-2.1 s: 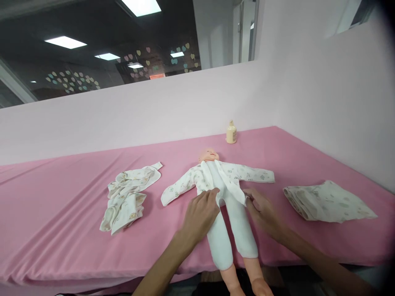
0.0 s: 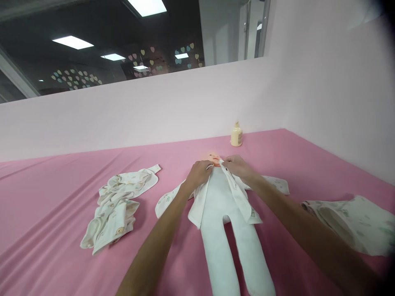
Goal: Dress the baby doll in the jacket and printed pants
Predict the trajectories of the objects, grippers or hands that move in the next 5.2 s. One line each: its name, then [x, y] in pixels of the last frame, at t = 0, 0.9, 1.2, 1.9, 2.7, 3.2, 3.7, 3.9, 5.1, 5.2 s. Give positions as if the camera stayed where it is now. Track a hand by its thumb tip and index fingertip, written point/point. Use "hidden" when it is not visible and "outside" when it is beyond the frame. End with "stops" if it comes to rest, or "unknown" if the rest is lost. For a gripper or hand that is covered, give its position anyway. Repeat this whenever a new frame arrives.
left hand: [212, 167]/[218, 168] [212, 165]/[217, 166] [211, 167]/[216, 168] [210, 168]/[214, 166] [211, 166]/[217, 166] [211, 162]/[215, 163] [214, 163]/[217, 163] [215, 162]/[216, 164] [212, 163]/[213, 163] [212, 163]/[213, 162]
right hand: [223, 165]/[231, 167] [224, 167]/[230, 167] [223, 167]/[232, 166] [222, 167]/[227, 169] [223, 163]/[222, 165] [223, 161]/[222, 162] [220, 161]/[218, 161] [219, 161]/[217, 162] [216, 167]/[209, 162] [215, 168]/[208, 161]

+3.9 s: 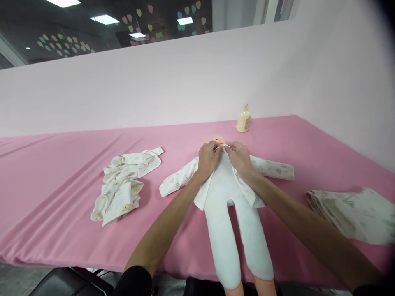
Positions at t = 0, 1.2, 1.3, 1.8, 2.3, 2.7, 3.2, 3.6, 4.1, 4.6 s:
right hand: [225, 146]/[223, 147] [221, 152]/[215, 146] [221, 153]/[214, 146] [224, 150]/[225, 153] [227, 148]/[226, 155] [223, 150]/[217, 147] [223, 153]/[215, 147] [223, 157]/[215, 149] [228, 153]/[226, 157] [228, 153]/[228, 157]

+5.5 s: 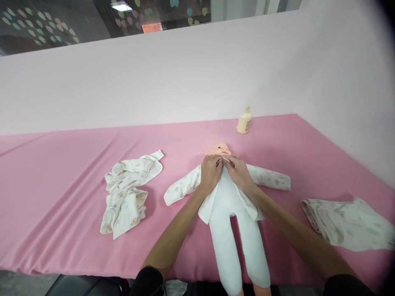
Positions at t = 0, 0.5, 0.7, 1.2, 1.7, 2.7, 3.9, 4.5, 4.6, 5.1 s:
left hand: [221, 161]/[225, 161] [220, 161]/[226, 161] [220, 161]/[226, 161] [219, 161]/[220, 157] [217, 160]/[219, 155] [221, 171]/[215, 170] [225, 165]/[219, 174] [222, 165]/[221, 173] [222, 165]/[220, 173] [225, 164]/[225, 170]
right hand: [226, 161]/[220, 159] [225, 161]/[219, 158] [226, 162]/[221, 158] [226, 165]/[219, 160] [227, 169]/[221, 158] [234, 177]/[232, 176] [232, 164]/[240, 174] [231, 164]/[223, 165] [230, 165]/[223, 160] [231, 170]/[221, 159]

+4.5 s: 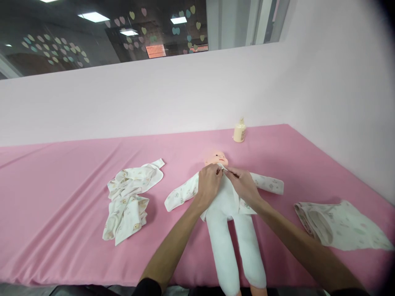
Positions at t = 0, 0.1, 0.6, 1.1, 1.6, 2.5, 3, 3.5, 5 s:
left hand: [219, 171]/[218, 179] [219, 171]/[217, 178] [221, 170]/[221, 175] [222, 167]/[220, 172] [222, 165]/[218, 174] [218, 187]/[214, 192] [213, 191]/[214, 198] [219, 191]/[220, 195] [224, 197]/[228, 203]
right hand: [226, 170]/[220, 171] [226, 170]/[219, 167] [227, 176]/[218, 165] [230, 176]/[224, 164] [226, 179]/[221, 166] [222, 191]/[227, 188] [238, 195]/[230, 195] [237, 196]/[234, 197] [230, 207]/[223, 194]

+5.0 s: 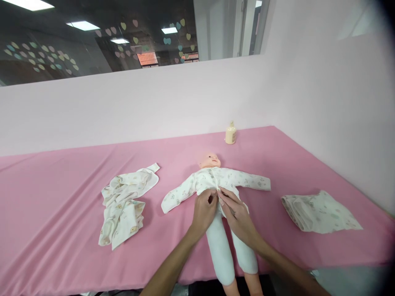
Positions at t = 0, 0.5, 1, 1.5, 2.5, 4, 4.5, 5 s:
white printed baby jacket: [217, 185] [216, 185] [217, 185] [216, 187] [218, 190] [222, 180] stops
baby doll: [221, 206] [221, 206] [221, 206] [221, 206] [221, 206] [223, 195] [231, 194] [236, 198]
left hand: [217, 193]/[221, 200] [219, 194]/[220, 200] [216, 192]/[219, 196] [217, 193]/[219, 199] [211, 222]/[217, 224] [207, 169]/[206, 171] [210, 175]/[208, 173] [201, 204]/[193, 195]
right hand: [222, 202]/[215, 191] [226, 201]/[221, 186] [221, 205]/[217, 188] [223, 208]/[217, 193] [236, 220]/[227, 217] [234, 170]/[229, 168] [256, 193]/[259, 182] [305, 220]/[302, 216]

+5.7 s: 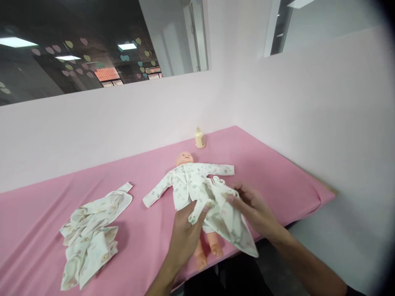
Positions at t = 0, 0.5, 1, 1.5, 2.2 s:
white printed baby pants: [221, 212] [181, 207] [187, 237] [192, 240] [203, 244]
left hand: [207, 206]/[208, 211] [158, 197]/[162, 193] [146, 215]/[142, 226] [159, 221]/[158, 224] [168, 233]/[151, 246]
right hand: [230, 196]/[227, 193] [241, 183]/[244, 168] [213, 209]/[217, 202] [234, 195]/[230, 194] [236, 207]/[241, 206]

